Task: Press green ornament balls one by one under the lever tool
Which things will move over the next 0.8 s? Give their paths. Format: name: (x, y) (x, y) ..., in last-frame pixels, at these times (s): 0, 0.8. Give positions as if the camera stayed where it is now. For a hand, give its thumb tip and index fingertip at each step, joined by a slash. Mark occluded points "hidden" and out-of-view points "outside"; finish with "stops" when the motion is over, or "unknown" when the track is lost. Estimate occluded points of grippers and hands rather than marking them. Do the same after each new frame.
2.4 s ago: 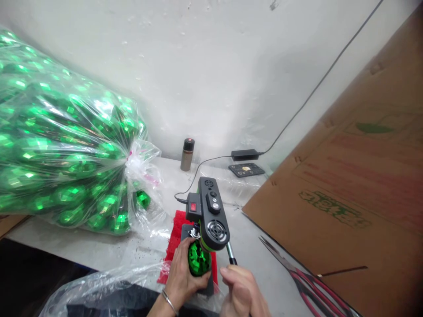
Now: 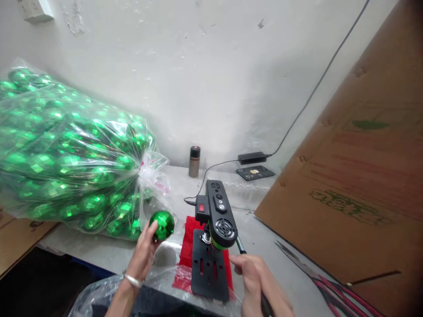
green faceted ornament ball: (162, 225) (207, 260)
left hand: (159, 218)/(160, 216) (211, 271)/(199, 241)

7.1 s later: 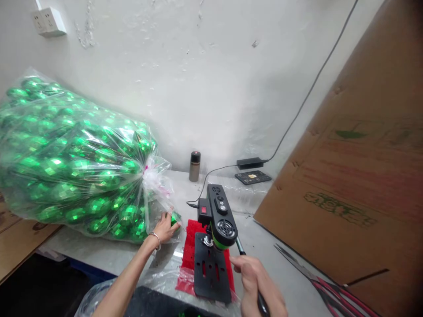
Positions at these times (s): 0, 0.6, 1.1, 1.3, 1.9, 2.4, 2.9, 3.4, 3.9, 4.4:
green faceted ornament ball: (174, 220) (176, 259) (197, 262) (203, 265) (210, 265) (212, 265) (214, 268) stops
left hand: (178, 223)/(172, 211) (167, 248)/(168, 240) (204, 273)/(193, 245) (210, 277)/(198, 245) (217, 277)/(206, 246) (222, 277)/(207, 248) (222, 279)/(209, 249) (222, 280)/(210, 250) (218, 278)/(209, 249) (218, 278)/(210, 249)
right hand: (241, 266)/(232, 271) (246, 264)/(233, 267) (247, 259)/(236, 264) (247, 260)/(236, 265) (247, 259)/(235, 263) (247, 264)/(235, 266) (245, 271)/(231, 267) stops

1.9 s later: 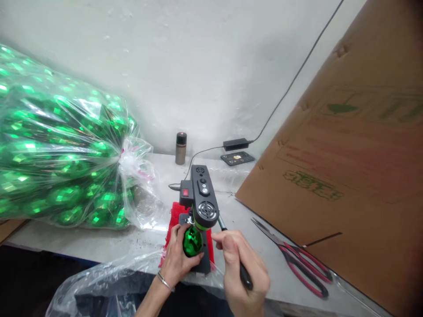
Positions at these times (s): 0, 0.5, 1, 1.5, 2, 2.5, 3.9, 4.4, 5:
right hand: (225, 240)/(212, 245) (224, 244)/(212, 247) (222, 249)/(209, 247) stops

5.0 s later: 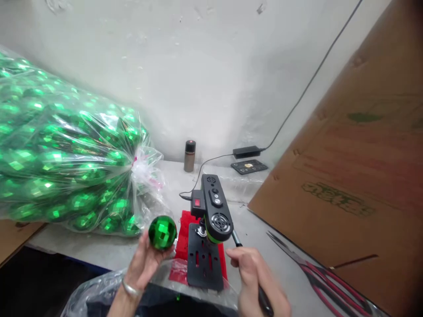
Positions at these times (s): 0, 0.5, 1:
green faceted ornament ball: (163, 233) (196, 252) (202, 257)
left hand: (151, 226)/(163, 228) (199, 259)/(187, 236) (205, 266)/(196, 239)

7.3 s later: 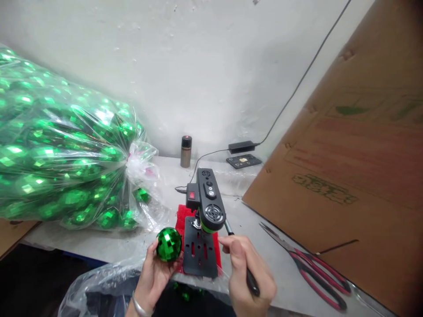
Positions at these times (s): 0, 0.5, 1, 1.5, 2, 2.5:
green faceted ornament ball: (169, 245) (189, 245) (186, 242) (192, 244) (202, 245) (201, 245)
left hand: (162, 236)/(169, 237) (194, 248)/(186, 231) (185, 241)/(179, 228) (193, 246)/(187, 231) (207, 250)/(198, 229) (204, 256)/(193, 231)
right hand: (232, 246)/(219, 249) (232, 237)/(220, 242) (232, 233)/(221, 241) (234, 235)/(221, 241) (233, 237)/(221, 241) (233, 240)/(221, 244)

